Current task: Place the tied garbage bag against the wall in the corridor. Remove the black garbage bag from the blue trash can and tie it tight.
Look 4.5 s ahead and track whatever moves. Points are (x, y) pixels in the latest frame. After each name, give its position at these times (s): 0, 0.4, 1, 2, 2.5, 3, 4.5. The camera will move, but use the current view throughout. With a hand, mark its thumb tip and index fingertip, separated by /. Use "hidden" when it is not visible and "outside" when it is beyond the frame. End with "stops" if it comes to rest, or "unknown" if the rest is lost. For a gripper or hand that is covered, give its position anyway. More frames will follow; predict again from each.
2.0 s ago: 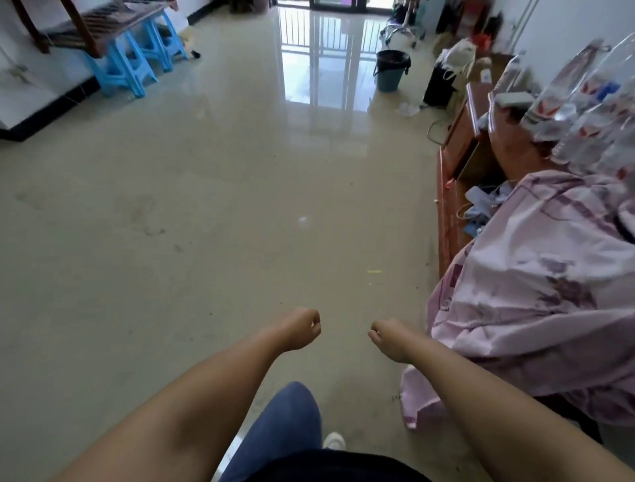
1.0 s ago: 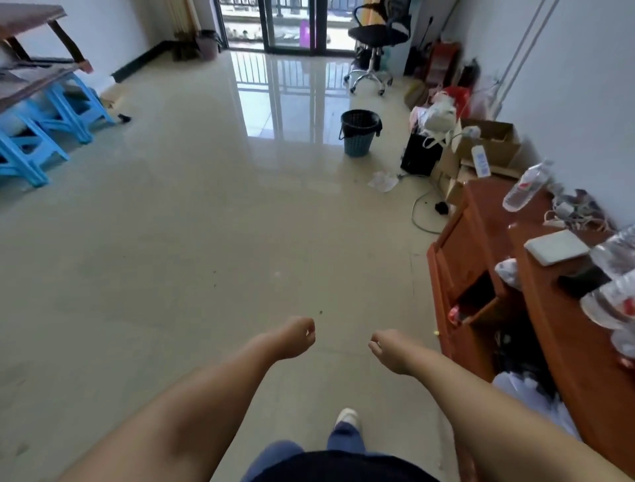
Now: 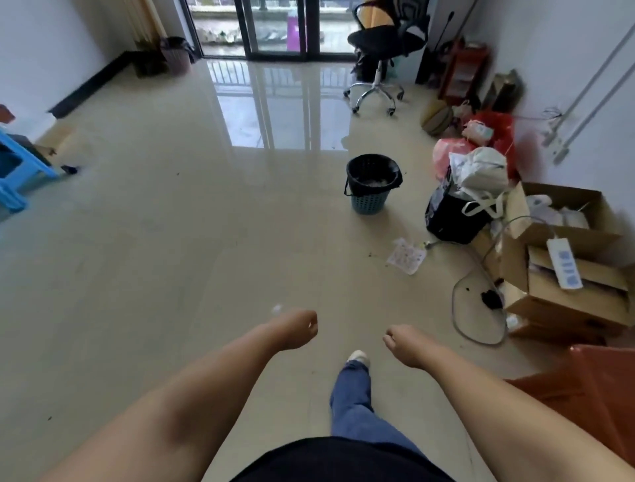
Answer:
black garbage bag: (373, 174) (373, 174) (373, 174) (372, 174) (361, 165) (361, 164) (354, 161)
left hand: (313, 324)/(311, 327) (327, 218)/(326, 226) (327, 135)/(325, 143) (353, 172)/(354, 175) (336, 165)/(339, 165) (343, 171)/(344, 170) (349, 149)/(352, 148)
right hand: (385, 334)/(391, 344) (386, 222)/(393, 231) (367, 147)/(369, 157) (390, 183)/(394, 189) (368, 177)/(367, 181) (375, 175)/(372, 176) (359, 157)/(360, 153)

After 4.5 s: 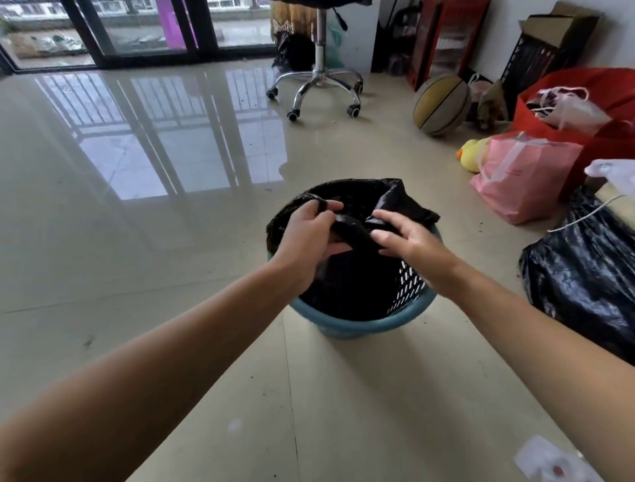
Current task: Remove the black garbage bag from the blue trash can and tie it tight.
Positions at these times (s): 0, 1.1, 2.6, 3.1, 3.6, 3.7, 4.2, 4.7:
black garbage bag: (352, 244) (312, 268) (332, 284) (362, 241) (398, 190) (393, 223) (352, 323) (351, 319)
blue mesh trash can: (353, 273) (353, 273) (353, 273) (307, 251) (268, 233) (273, 229) (274, 226) (264, 229)
left hand: (330, 213)/(344, 206) (249, 233)/(251, 246) (285, 235)/(284, 204) unknown
right hand: (372, 234)/(368, 214) (368, 233)/(357, 232) (363, 249)/(355, 253) unknown

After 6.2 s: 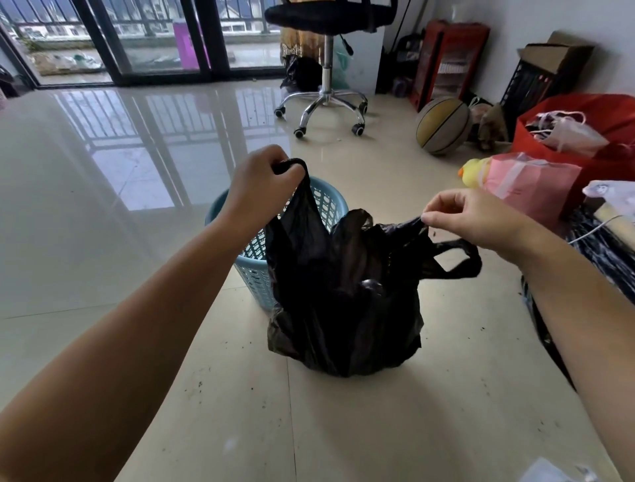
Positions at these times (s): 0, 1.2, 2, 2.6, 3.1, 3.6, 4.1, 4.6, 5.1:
black garbage bag: (347, 293) (353, 319) (344, 329) (354, 326) (350, 341) (345, 340) (343, 355) stops
left hand: (296, 165)/(287, 176) (391, 252)/(400, 236) (378, 216)/(401, 222) (360, 271)/(369, 270) (353, 256)/(366, 276) (314, 284)/(310, 293) (235, 332)/(228, 334) (275, 308)/(282, 318) (378, 279)/(366, 255)
right hand: (418, 220)/(421, 224) (384, 193)/(377, 153) (330, 269)/(351, 282) (372, 224)/(366, 252) (361, 272)/(367, 251) (400, 249)/(383, 257) (450, 324)/(456, 355) (428, 277)/(419, 292) (367, 274)/(353, 274)

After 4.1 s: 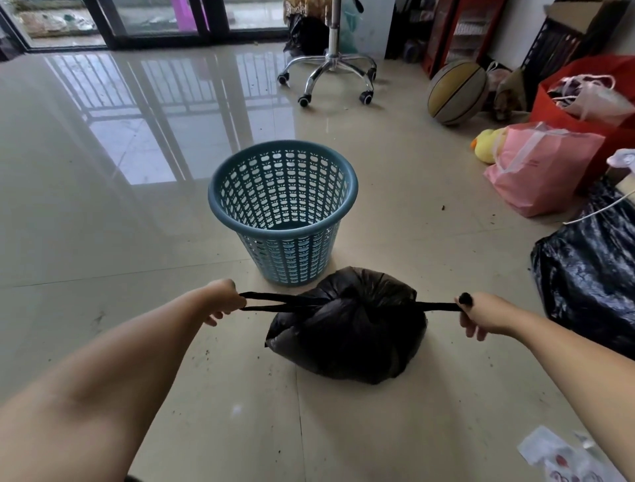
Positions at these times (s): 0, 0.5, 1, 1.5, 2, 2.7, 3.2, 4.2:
black garbage bag: (349, 326) (349, 328) (351, 326) (351, 319) (360, 329) (378, 295) hidden hidden
left hand: (241, 302)/(234, 304) (281, 278)/(288, 288) (389, 249)/(377, 225) (362, 235)/(363, 240) (370, 261)/(351, 277) (387, 264)/(368, 270) unknown
right hand: (458, 297)/(464, 327) (439, 249)/(429, 264) (377, 244)/(363, 243) (384, 247)/(378, 250) (386, 263)/(389, 272) (408, 272)/(419, 279) unknown

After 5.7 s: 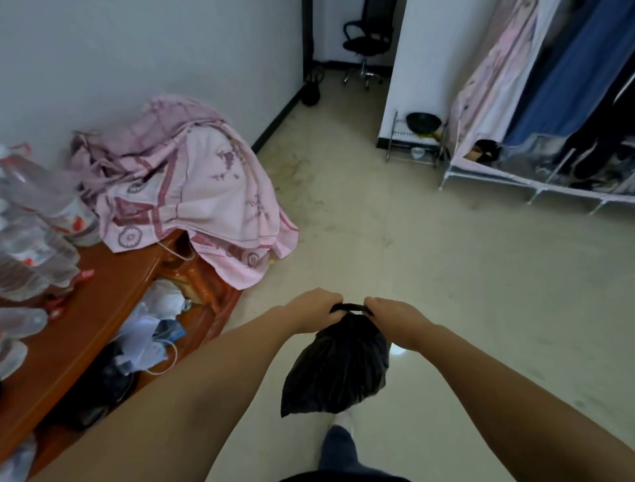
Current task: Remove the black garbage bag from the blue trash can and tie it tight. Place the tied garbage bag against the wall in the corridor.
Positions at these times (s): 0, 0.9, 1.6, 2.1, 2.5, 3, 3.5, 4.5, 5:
black garbage bag: (337, 366) (321, 195) (328, 139) (324, 113) (323, 97) (323, 85) (313, 83) (299, 117) (301, 117)
left hand: (343, 309)/(332, 314) (327, 125)/(321, 129) (329, 77)/(325, 78) (324, 54)/(320, 57) (323, 41)/(320, 47) (321, 35)/(318, 40) (308, 37)/(307, 42) (286, 49)/(285, 52) (291, 35)/(291, 38)
right hand: (364, 312)/(371, 316) (339, 125)/(343, 125) (337, 76)/(341, 77) (328, 50)/(331, 56) (328, 39)/(331, 46) (326, 35)/(328, 37) (312, 37)/(313, 41) (303, 81)/(304, 85) (303, 44)/(300, 46)

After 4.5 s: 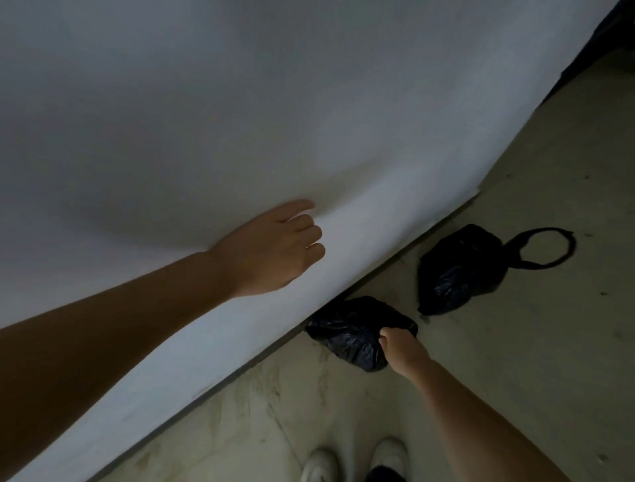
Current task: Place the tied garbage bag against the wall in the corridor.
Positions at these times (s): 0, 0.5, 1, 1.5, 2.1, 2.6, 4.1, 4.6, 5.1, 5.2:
left hand: (299, 245)/(290, 250) (287, 281)/(313, 266) outside unknown
right hand: (381, 334)/(382, 339) (415, 324)/(411, 288) outside/(176, 465) unknown

